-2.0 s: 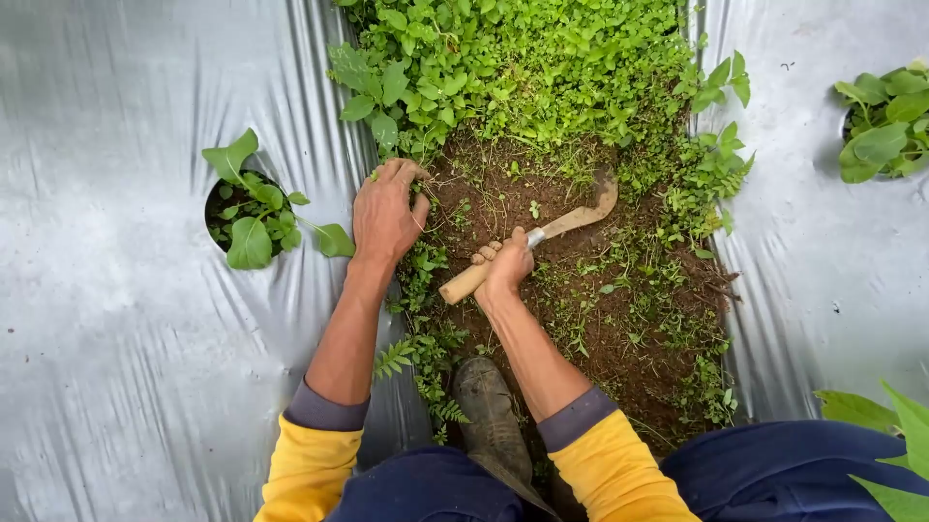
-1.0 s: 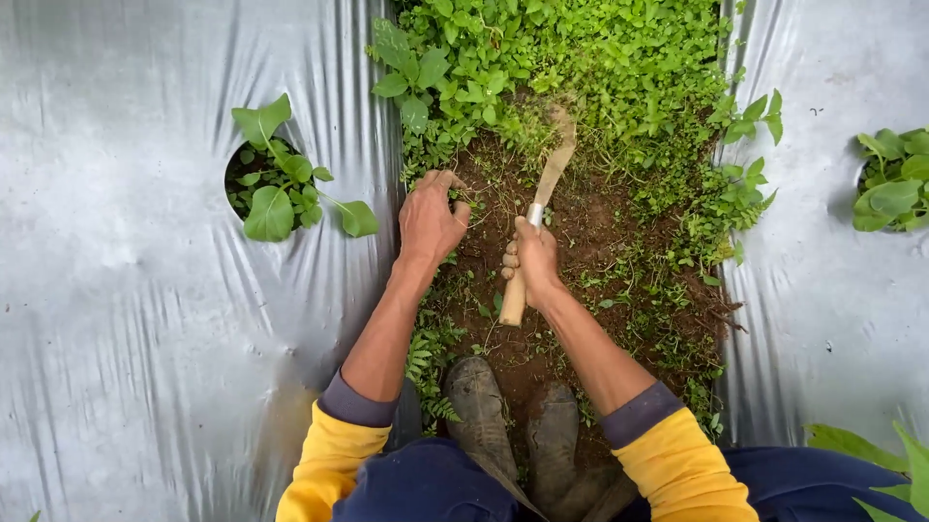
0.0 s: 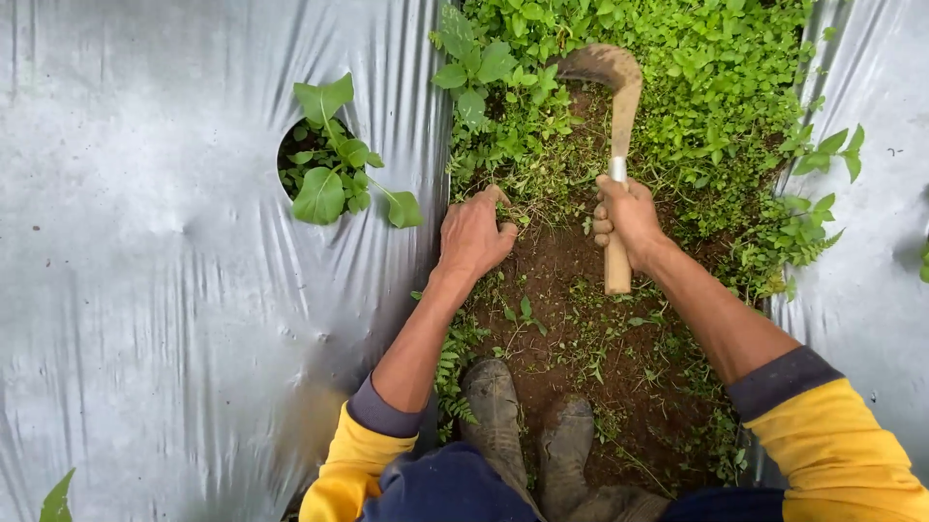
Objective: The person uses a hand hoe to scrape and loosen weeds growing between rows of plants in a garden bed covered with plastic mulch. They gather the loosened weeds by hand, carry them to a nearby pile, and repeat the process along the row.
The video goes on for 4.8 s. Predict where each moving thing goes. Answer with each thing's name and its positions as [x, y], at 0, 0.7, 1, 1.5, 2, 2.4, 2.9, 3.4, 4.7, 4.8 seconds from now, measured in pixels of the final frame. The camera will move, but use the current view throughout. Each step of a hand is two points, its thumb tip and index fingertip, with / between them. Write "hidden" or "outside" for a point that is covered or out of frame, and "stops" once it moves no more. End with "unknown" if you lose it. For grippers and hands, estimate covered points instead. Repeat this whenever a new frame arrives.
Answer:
curved hand hoe with wooden handle: [618, 162] [584, 224] [638, 212] [686, 197] [648, 288] [641, 283] [611, 277] [648, 287] [707, 217] [713, 212]
bunch of loose green weeds: [534, 196] [534, 196] [534, 196] [534, 196] [534, 196] [534, 196] [534, 196] [534, 196] [563, 289] [561, 281]
left hand: [500, 230]/[507, 213] [503, 232]/[509, 212] [512, 225]/[514, 200] [505, 223]/[509, 199] [500, 219]/[500, 193] [508, 231]/[509, 204] [493, 219]/[496, 197] [505, 225]/[510, 202] [529, 272]/[552, 265] [530, 280]/[542, 249]
right hand: [602, 178]/[599, 191] [580, 242]/[583, 257] [623, 235]/[618, 240] [660, 214]/[659, 227] [643, 313]/[645, 326] [633, 304]/[634, 318] [611, 300]/[613, 310] [645, 303]/[648, 318] [687, 243]/[685, 252] [692, 238]/[688, 246]

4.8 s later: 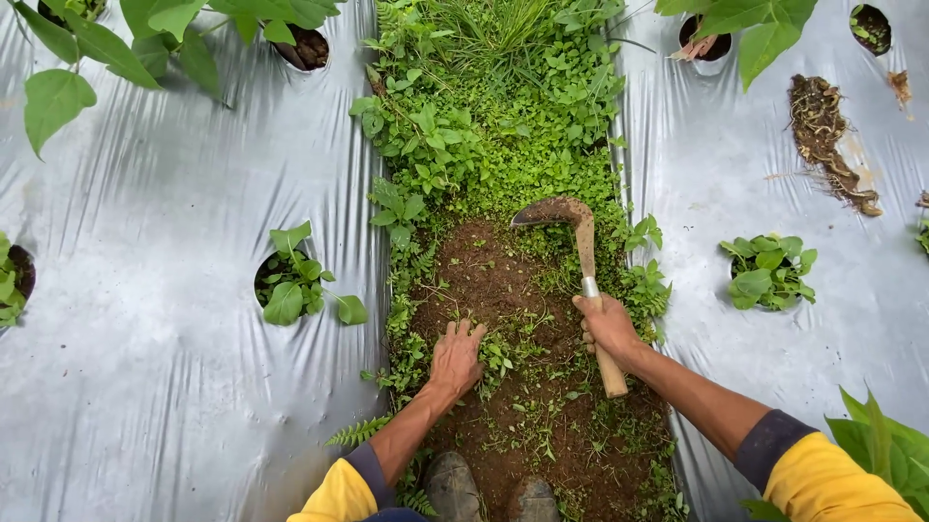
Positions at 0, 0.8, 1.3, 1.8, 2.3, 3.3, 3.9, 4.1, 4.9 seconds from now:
curved hand hoe with wooden handle: [588, 281] [549, 224] [532, 268] [532, 260] [546, 207] [556, 214] [525, 200] [503, 260] [482, 196]
bunch of loose green weeds: [495, 357] [462, 308] [461, 301] [459, 314] [466, 320] [472, 335] stops
left hand: [475, 365]/[480, 336] [460, 328]/[447, 295] [463, 324]/[448, 292] [460, 336]/[446, 303] [468, 342]/[452, 312] [471, 355]/[453, 324] [479, 374]/[469, 338] stops
right hand: [578, 302]/[581, 310] [533, 234]/[530, 245] [521, 278]/[521, 291] [521, 272]/[518, 282] [529, 242]/[526, 250] [546, 247]/[540, 263] [518, 237]/[512, 246] [517, 292]/[522, 308] [485, 229]/[484, 242]

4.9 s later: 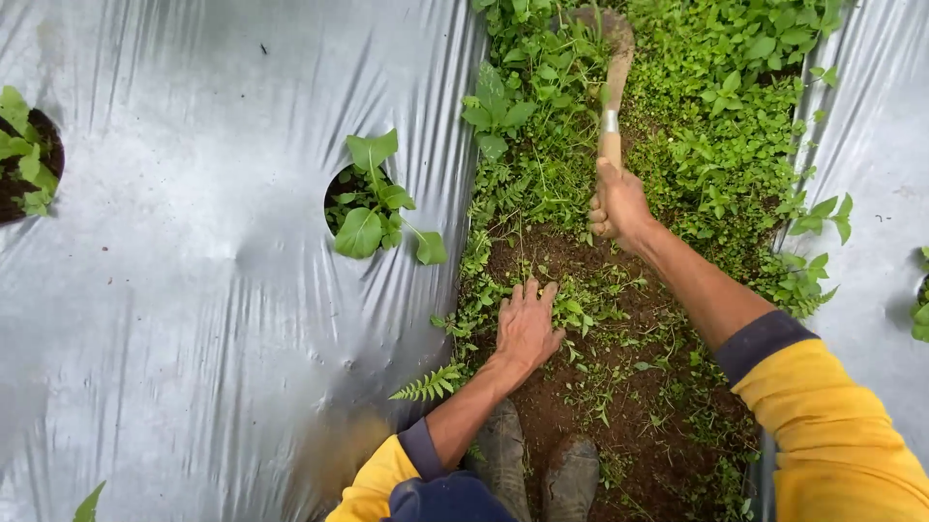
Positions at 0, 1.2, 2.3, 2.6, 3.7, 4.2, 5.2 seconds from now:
curved hand hoe with wooden handle: [610, 116] [623, 183] [627, 254] [656, 279] [592, 273] [603, 207] [672, 181]
left hand: [558, 332]/[551, 286] [563, 351]/[562, 300] [567, 369]/[570, 322] [563, 367]/[566, 321] [561, 374]/[565, 329] [554, 366]/[559, 324] [544, 362]/[557, 336]
right hand: [603, 162]/[594, 176] [629, 232]/[625, 242] [650, 300]/[646, 304] [666, 316]/[655, 325] [612, 316]/[607, 323] [612, 253]/[605, 262] [659, 230]/[640, 240]

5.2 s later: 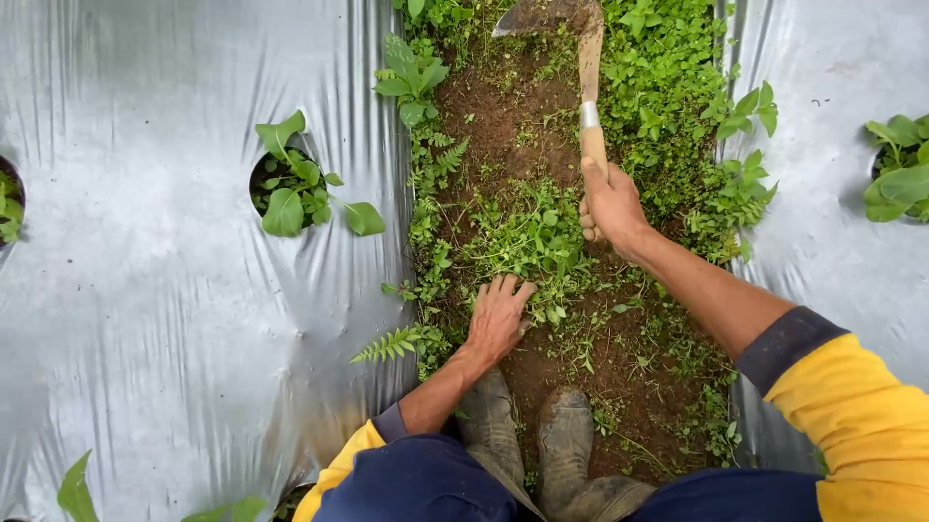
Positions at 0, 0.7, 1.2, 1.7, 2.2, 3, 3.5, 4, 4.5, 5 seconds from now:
curved hand hoe with wooden handle: [589, 109] [607, 90] [603, 100] [603, 100] [603, 100] [603, 100] [603, 100] [603, 100] hidden hidden
bunch of loose green weeds: [531, 244] [531, 244] [538, 220] [492, 225] [527, 146] hidden hidden hidden hidden hidden
left hand: [523, 322]/[530, 293] [510, 273]/[494, 219] [529, 202]/[521, 161] [471, 228]/[459, 218] [486, 103]/[448, 108] unknown
right hand: [589, 162]/[580, 178] [602, 149]/[615, 162] [559, 222]/[597, 180] [517, 208]/[509, 202] [608, 111]/[587, 124] unknown

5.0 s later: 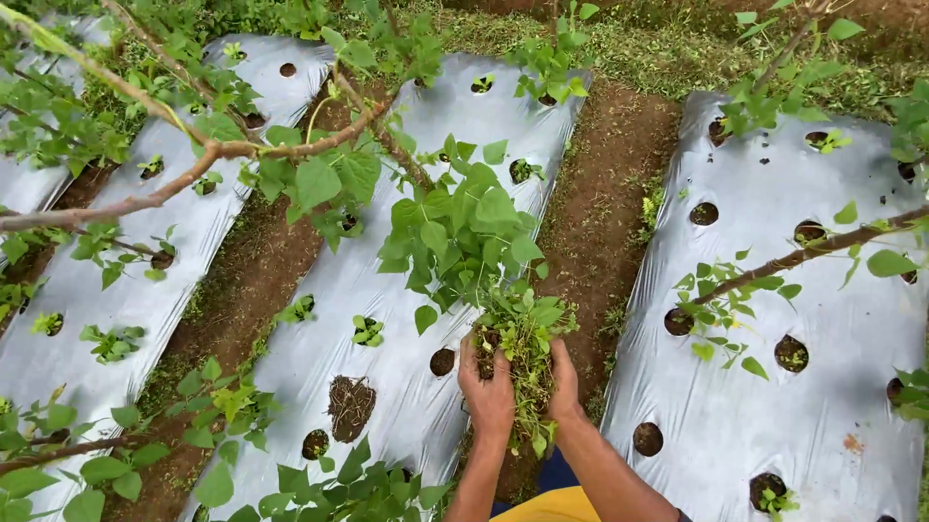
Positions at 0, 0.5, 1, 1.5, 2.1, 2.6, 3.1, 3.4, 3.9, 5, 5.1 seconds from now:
bunch of loose green weeds: [523, 355] [616, 267] [652, 141] [656, 66] outside outside outside outside outside hidden hidden
left hand: [499, 348]/[471, 330] [616, 222]/[586, 213] [652, 57]/[633, 64] outside outside outside outside outside outside outside outside
right hand: [560, 338]/[555, 333] [680, 220]/[668, 236] [698, 75]/[681, 98] outside/[701, 8] outside outside outside outside outside outside outside

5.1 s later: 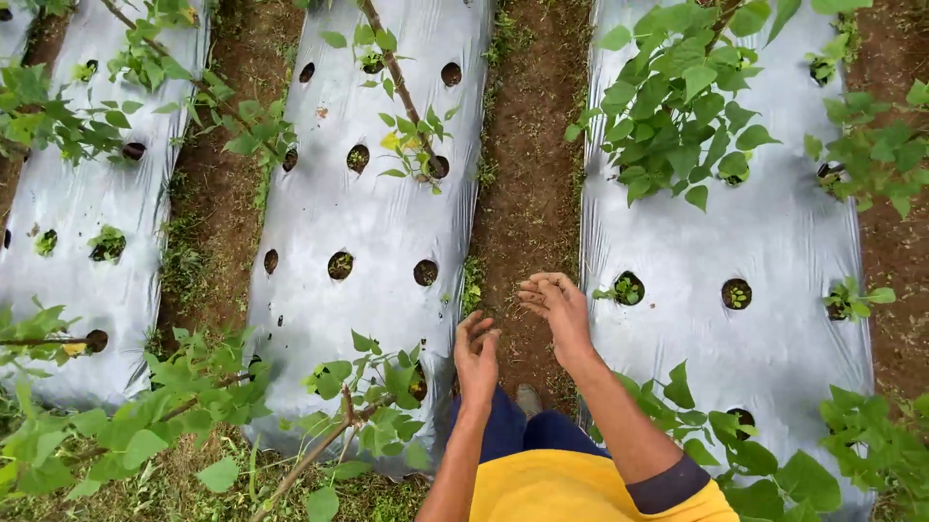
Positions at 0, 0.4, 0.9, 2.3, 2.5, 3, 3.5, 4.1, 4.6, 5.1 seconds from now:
left hand: [491, 335]/[480, 314] [499, 199]/[494, 185] [516, 58]/[514, 48] outside outside outside outside outside outside outside
right hand: [543, 282]/[531, 278] [541, 173]/[531, 170] [555, 47]/[546, 50] outside outside outside outside outside outside outside

